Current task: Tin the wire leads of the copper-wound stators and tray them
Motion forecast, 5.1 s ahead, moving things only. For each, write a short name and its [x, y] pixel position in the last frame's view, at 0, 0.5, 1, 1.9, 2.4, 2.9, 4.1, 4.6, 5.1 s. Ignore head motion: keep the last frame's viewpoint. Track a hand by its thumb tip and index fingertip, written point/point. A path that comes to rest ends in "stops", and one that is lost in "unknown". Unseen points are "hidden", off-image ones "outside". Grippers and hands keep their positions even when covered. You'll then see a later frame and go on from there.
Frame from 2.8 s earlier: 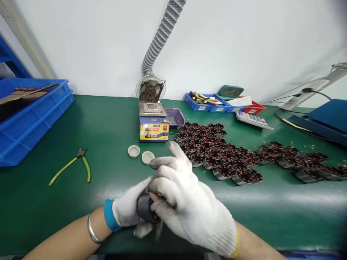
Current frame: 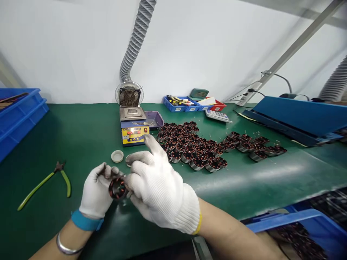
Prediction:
copper-wound stator: [118, 188] [124, 181] [126, 182] [128, 204] [127, 204] [132, 205] [135, 189] [130, 184] [127, 182]
left hand: [115, 165]/[113, 173] [119, 169]/[126, 168] unknown
right hand: [131, 187]/[131, 188] [148, 164]/[148, 170] [144, 173]/[140, 177] [129, 189]/[130, 190] [127, 196]/[133, 194] [138, 184]/[139, 187] [151, 167]/[150, 170] [135, 198]/[133, 190] [139, 192]/[135, 188]

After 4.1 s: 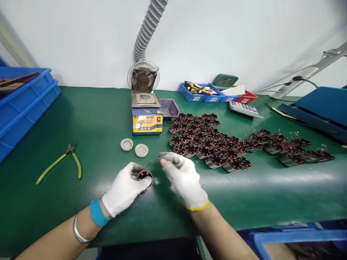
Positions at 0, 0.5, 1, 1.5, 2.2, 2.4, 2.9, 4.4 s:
copper-wound stator: [144, 180] [139, 174] [136, 172] [131, 195] [130, 181] [144, 185] [151, 176] [151, 148]
left hand: [155, 177]/[146, 172] [149, 166]/[140, 168] [143, 164]/[138, 165] [137, 163]/[136, 171] [115, 147]/[133, 154] [140, 173]/[151, 172] [142, 161]/[145, 169] [155, 185]/[151, 188]
right hand: [163, 159]/[162, 162] [144, 189]/[143, 181] [148, 184]/[144, 180] [137, 174]/[133, 173] [142, 166]/[136, 171] [154, 162]/[154, 171] [154, 182]/[149, 162] [150, 143]/[150, 141]

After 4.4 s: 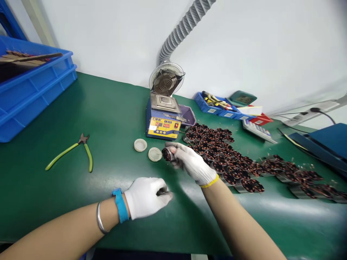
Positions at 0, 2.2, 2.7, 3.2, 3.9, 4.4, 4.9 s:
copper-wound stator: [169, 154] outside outside hidden hidden hidden hidden
copper-wound stator: [228, 177] [228, 177] [228, 177] [228, 177] [178, 173] [144, 170] [143, 169]
right hand: [169, 149]/[166, 145] outside outside [260, 225]/[277, 209] [161, 214]/[180, 177] [180, 189]/[181, 165] [182, 186]/[184, 165]

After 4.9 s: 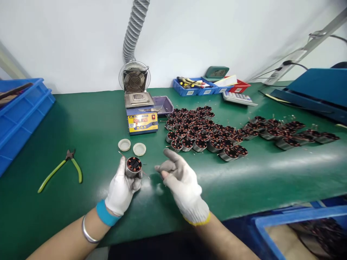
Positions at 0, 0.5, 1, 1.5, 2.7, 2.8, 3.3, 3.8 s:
copper-wound stator: [133, 168] [133, 171] [138, 186] [140, 185] [143, 193] [146, 182] [146, 177] [142, 177]
left hand: [125, 156]/[139, 165] [131, 160]/[143, 170] unknown
right hand: [159, 171]/[161, 152] [153, 170]/[148, 173] [145, 176]/[141, 179] [143, 176]/[140, 182] [141, 181]/[139, 187] [143, 178]/[142, 183] [153, 167]/[152, 175] [159, 174]/[154, 165]

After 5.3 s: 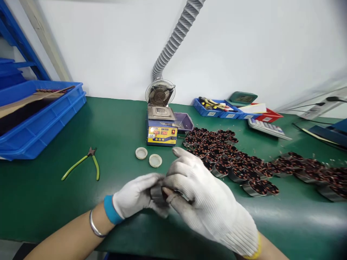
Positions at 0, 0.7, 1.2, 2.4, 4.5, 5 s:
copper-wound stator: [160, 193] [157, 176] [171, 186] [169, 161] hidden hidden
left hand: [152, 167]/[154, 178] [160, 175]/[154, 161] [157, 175]/[144, 154] [168, 197]/[164, 201] [169, 192]/[170, 193] unknown
right hand: [169, 187]/[164, 191] [171, 192]/[174, 176] [167, 194]/[171, 178] [167, 166]/[168, 158] unknown

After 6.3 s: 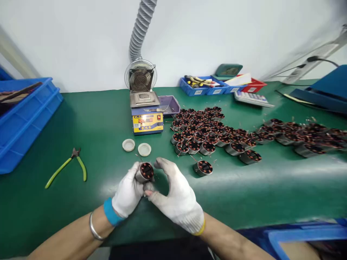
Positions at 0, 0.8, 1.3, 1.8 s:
copper-wound stator: [145, 173] [139, 184] [148, 187] [157, 190]
left hand: [140, 162]/[149, 166] [133, 159]/[136, 169] unknown
right hand: [149, 186]/[156, 161] [146, 176]/[145, 180] unknown

